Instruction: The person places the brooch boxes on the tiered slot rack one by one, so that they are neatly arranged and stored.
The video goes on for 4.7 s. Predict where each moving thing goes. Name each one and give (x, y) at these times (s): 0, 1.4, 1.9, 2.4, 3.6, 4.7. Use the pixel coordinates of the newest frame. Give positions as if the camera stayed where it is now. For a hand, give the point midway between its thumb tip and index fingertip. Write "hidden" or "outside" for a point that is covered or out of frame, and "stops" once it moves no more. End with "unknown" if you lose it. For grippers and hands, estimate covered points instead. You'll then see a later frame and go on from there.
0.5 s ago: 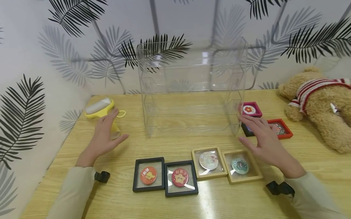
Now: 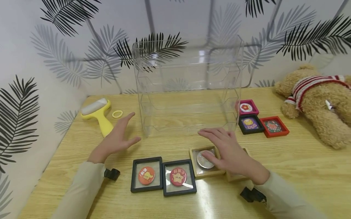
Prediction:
black box with orange thumbs-up brooch: (146, 175) (146, 175) (146, 174) (143, 171) (145, 154) (158, 61)
left hand: (142, 124) (152, 121) unknown
right hand: (198, 141) (157, 167) (157, 166) (154, 161) (158, 139) (177, 58)

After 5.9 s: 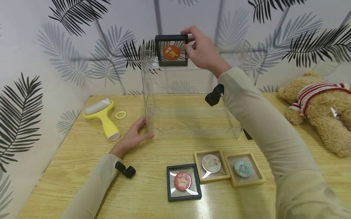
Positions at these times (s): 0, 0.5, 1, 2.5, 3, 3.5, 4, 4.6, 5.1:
black box with red star brooch: (183, 181) (183, 181) (183, 181) (183, 181) (183, 184) (182, 182) (182, 182) (178, 174) (190, 165)
right hand: (183, 45) (193, 49) (201, 73) (189, 171) (189, 177) (187, 174) (187, 175) (186, 162) (192, 142)

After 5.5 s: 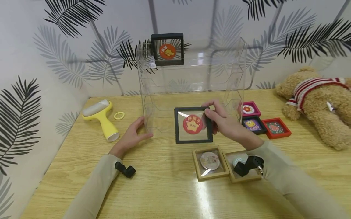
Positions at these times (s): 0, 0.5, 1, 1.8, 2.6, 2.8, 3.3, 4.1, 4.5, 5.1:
black box with red star brooch: (193, 125) (207, 62) (215, 33) (208, 47) stops
right hand: (203, 109) (222, 58) (228, 31) (218, 39) (217, 86) (214, 107) (217, 129) (212, 153) (211, 157) (208, 156)

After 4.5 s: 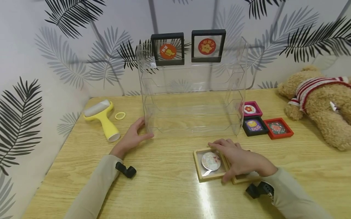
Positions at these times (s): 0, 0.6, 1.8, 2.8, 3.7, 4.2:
tan box with white patterned brooch: (211, 162) (206, 161) (203, 151) (180, 76) (172, 73) (170, 77)
right hand: (212, 157) (209, 156) (206, 131) (193, 73) (181, 67) (185, 72)

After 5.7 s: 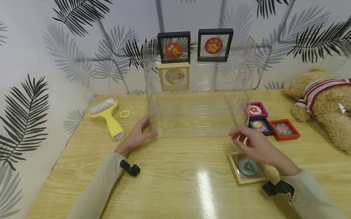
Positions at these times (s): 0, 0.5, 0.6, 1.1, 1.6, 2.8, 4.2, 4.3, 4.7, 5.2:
tan box with teal brooch: (248, 167) (248, 167) (248, 167) (248, 167) (248, 167) (230, 159) (227, 119) (228, 112) (228, 78) (218, 65)
right hand: (228, 137) (240, 150) (242, 151) (252, 157) (250, 161) (232, 152) (242, 113) (243, 107) (243, 79) (230, 60)

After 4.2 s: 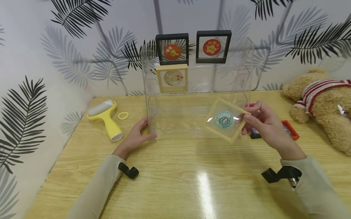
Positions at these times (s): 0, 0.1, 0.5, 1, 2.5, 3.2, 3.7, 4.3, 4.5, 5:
tan box with teal brooch: (226, 120) (227, 113) (226, 80) (216, 66) (210, 76) stops
small pink box with flower brooch: (252, 106) (252, 106) (252, 106) (252, 106) (252, 106) (252, 106) (255, 112) (257, 108) (261, 104) (266, 101)
right hand: (240, 114) (242, 108) (241, 80) (229, 61) (260, 73) (254, 108) (254, 110) (256, 108) (258, 107) (263, 101)

